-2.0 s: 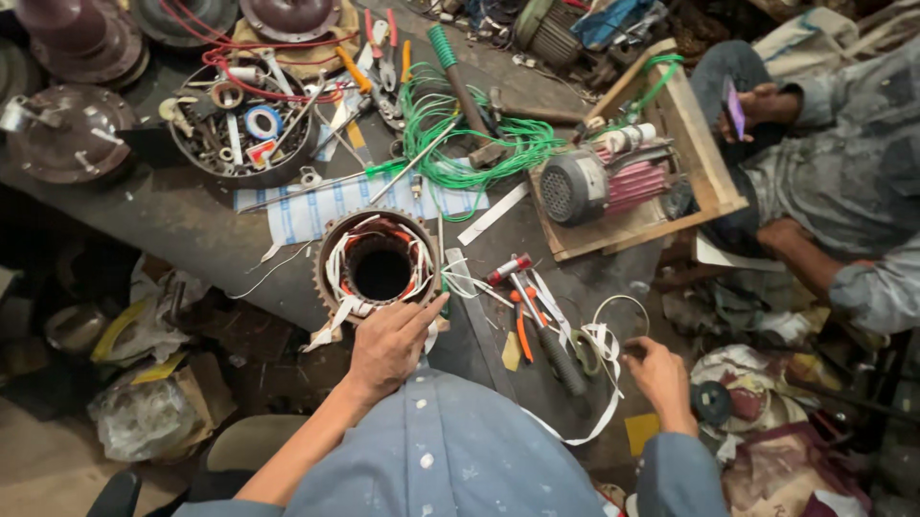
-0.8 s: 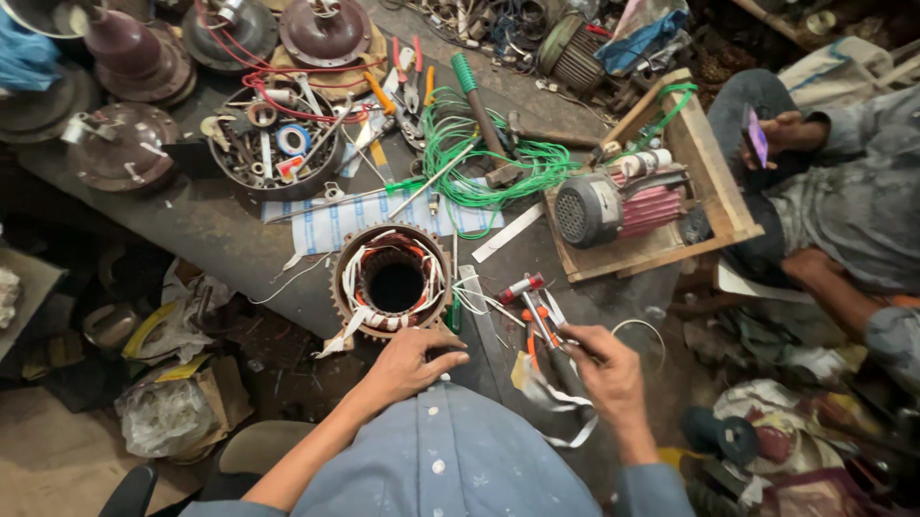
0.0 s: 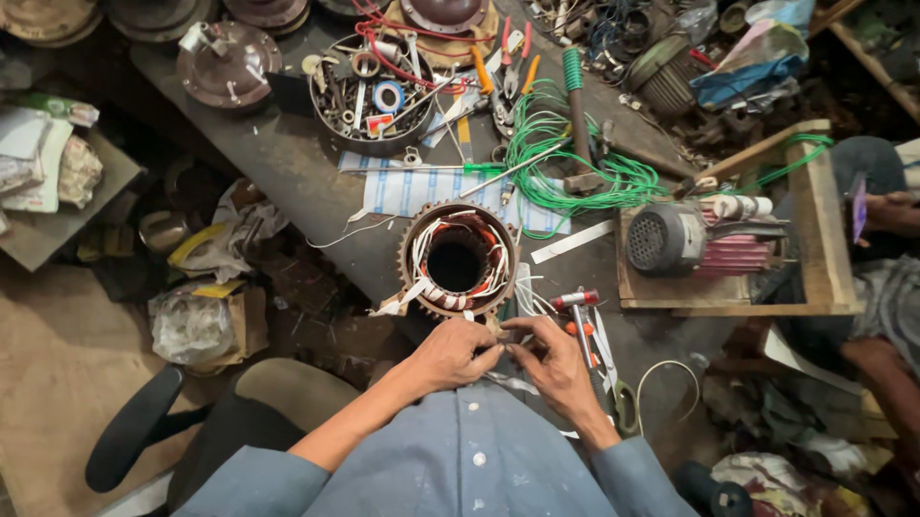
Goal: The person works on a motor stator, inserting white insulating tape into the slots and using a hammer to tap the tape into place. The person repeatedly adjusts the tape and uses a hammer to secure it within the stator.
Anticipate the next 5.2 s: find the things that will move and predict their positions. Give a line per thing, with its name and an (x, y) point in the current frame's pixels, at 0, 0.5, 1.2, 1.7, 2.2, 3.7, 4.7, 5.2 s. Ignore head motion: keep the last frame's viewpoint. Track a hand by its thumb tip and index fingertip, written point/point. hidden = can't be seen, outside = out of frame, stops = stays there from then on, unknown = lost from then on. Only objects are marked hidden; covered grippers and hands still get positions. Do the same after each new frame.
white insulating tape strip: (510, 382) (468, 319) (461, 309) (462, 304) (465, 308) (475, 357) (482, 368) (534, 306)
left hand: (499, 354)/(487, 352) (489, 356)/(478, 353) (493, 344)/(488, 338) (492, 345)/(494, 338) (494, 349)/(493, 340) (467, 311)/(473, 288) (472, 312)/(481, 283) (476, 307)/(482, 273)
right hand: (511, 351)/(506, 327) (506, 361)/(505, 344) (499, 265)/(491, 251) (476, 268)/(473, 262) (477, 266)/(474, 272) (471, 273)/(465, 278) (470, 282)/(461, 275) (572, 362)/(572, 330)

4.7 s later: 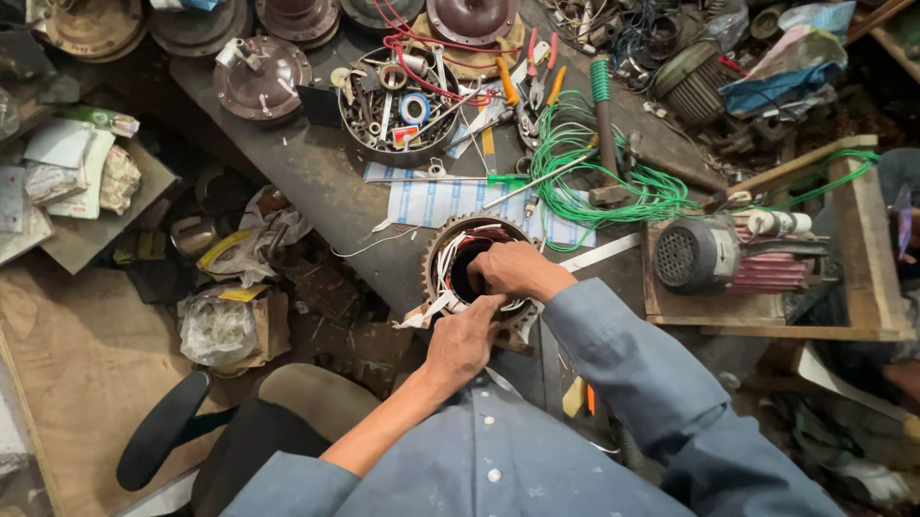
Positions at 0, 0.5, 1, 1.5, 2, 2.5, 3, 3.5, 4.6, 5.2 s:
white insulating tape strip: (500, 381) (553, 318) (558, 350) (538, 363) (551, 391) (437, 330) (448, 299) (441, 338) (611, 351) (493, 297)
left hand: (491, 324)/(500, 297) (495, 319)/(501, 286) (494, 313)/(495, 287) (495, 313)/(497, 306) (492, 315)/(492, 308) (495, 312)/(488, 304) (495, 315)/(485, 302) (490, 296)/(494, 309) (481, 306)/(498, 313) (498, 283)/(505, 269)
right hand: (488, 293)/(480, 286) (591, 377)/(591, 344) (625, 445)/(625, 447) (580, 473)/(572, 475) (604, 462)/(597, 476) (445, 448)/(407, 389) (500, 339)/(503, 312) (562, 305)/(561, 296) (757, 387)/(740, 372) (503, 327)/(512, 293)

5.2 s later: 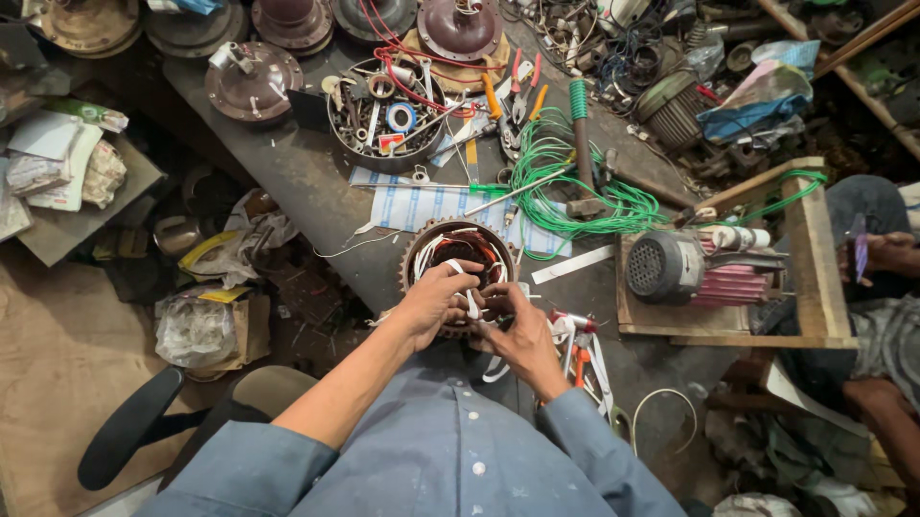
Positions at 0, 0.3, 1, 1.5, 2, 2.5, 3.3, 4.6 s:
white insulating tape strip: (469, 296) (486, 307) (475, 284) (450, 269) (438, 275) (439, 274) (490, 332) (491, 334)
left hand: (474, 282)/(482, 270) (494, 295)/(500, 286) (498, 250)/(499, 256) (450, 278)/(440, 276) (469, 349)/(470, 318) (469, 341)/(469, 307) (470, 341)/(468, 302) (469, 332)/(471, 292)
right hand: (477, 324)/(487, 292) (493, 328)/(501, 305) (481, 306)/(495, 282) (475, 301)/(474, 295) (473, 292)/(477, 283) (479, 284)/(481, 273) (515, 357)/(515, 355) (505, 344)/(503, 354)

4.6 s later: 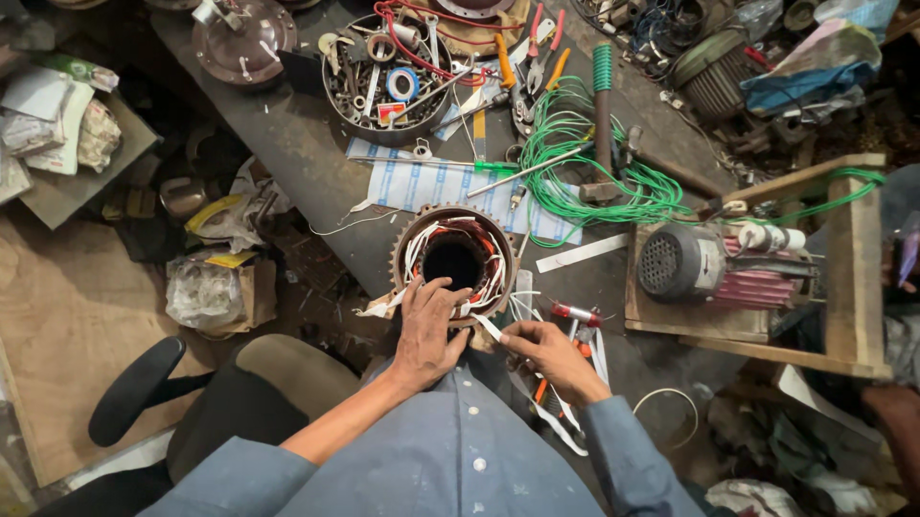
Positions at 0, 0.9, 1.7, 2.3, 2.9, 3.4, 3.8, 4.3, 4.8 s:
motor stator with copper windings: (454, 266) (459, 263) (456, 272) (463, 274) (452, 259) (448, 239) (445, 241) (449, 237) (453, 239)
white insulating tape strip: (490, 329) (503, 327) (529, 366) (529, 366) (529, 366) (477, 289) (468, 303) (481, 305) (482, 278)
left hand: (465, 328)/(468, 288) (469, 330)/(467, 284) (443, 286)/(391, 223) (425, 267)/(409, 211) (427, 234)/(444, 181) (429, 259)/(456, 200) (433, 300)/(472, 252) (438, 299)/(474, 252) (442, 286)/(469, 229)
right hand: (505, 340)/(502, 349) (520, 341)/(520, 352) (497, 280)/(506, 282) (497, 276)/(498, 277) (484, 281)/(482, 284) (472, 281)/(482, 291) (458, 294)/(459, 293) (464, 304)/(479, 298) (464, 277)/(479, 261)

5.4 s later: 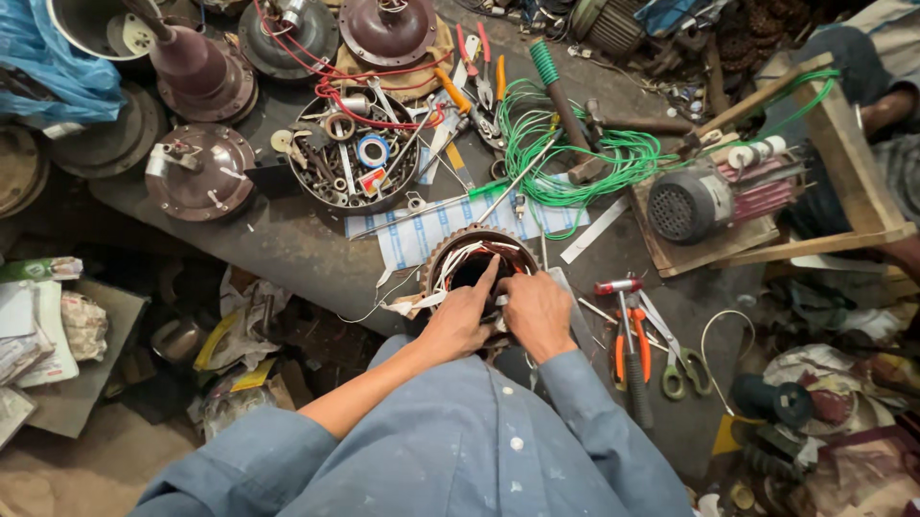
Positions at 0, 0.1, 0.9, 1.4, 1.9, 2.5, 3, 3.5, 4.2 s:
white insulating tape strip: (502, 302) (505, 300) (517, 381) (532, 400) (581, 380) (576, 424) (552, 418) (544, 407) (496, 356)
left hand: (491, 327)/(492, 255) (491, 328)/(493, 254) (509, 348)/(549, 310) (517, 376)/(558, 341) (520, 378)/(546, 354) (556, 386)/(547, 362) (533, 386)/(519, 390) (527, 382)/(513, 390) (530, 379)/(521, 385)
right hand: (512, 297)/(500, 290) (510, 302)/(505, 296) (578, 462)/(576, 438) (581, 375)/(592, 367) (671, 389)/(667, 377) (572, 369)/(570, 356) (558, 377)/(548, 368) (564, 367)/(553, 358) (526, 293)/(501, 289)

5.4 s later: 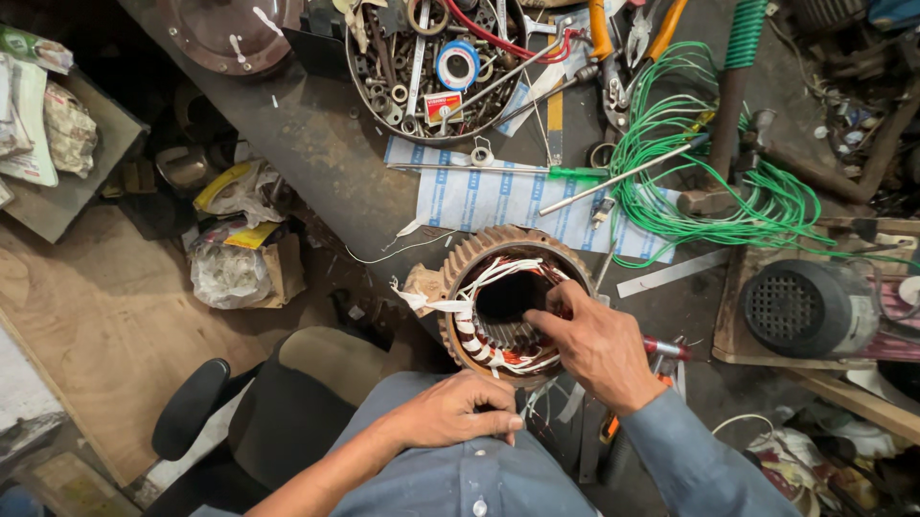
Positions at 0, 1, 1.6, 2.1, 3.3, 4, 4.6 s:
motor stator with copper windings: (515, 303) (515, 303) (515, 303) (515, 303) (510, 292) (510, 282) (513, 289)
white insulating tape strip: (497, 375) (495, 370) (488, 373) (534, 430) (538, 450) (543, 430) (575, 373)
left hand: (519, 426)/(505, 439) (518, 420)/(505, 431) (494, 407)/(487, 404) (496, 402)/(487, 389) (517, 399)/(501, 373) (514, 376)/(506, 345) (519, 380)/(515, 359)
right hand: (552, 335)/(532, 314) (532, 334)/(519, 327) (521, 318)/(519, 317) (529, 313)/(525, 313) (531, 310)/(509, 315) (519, 307)/(506, 302) (581, 411)/(588, 393)

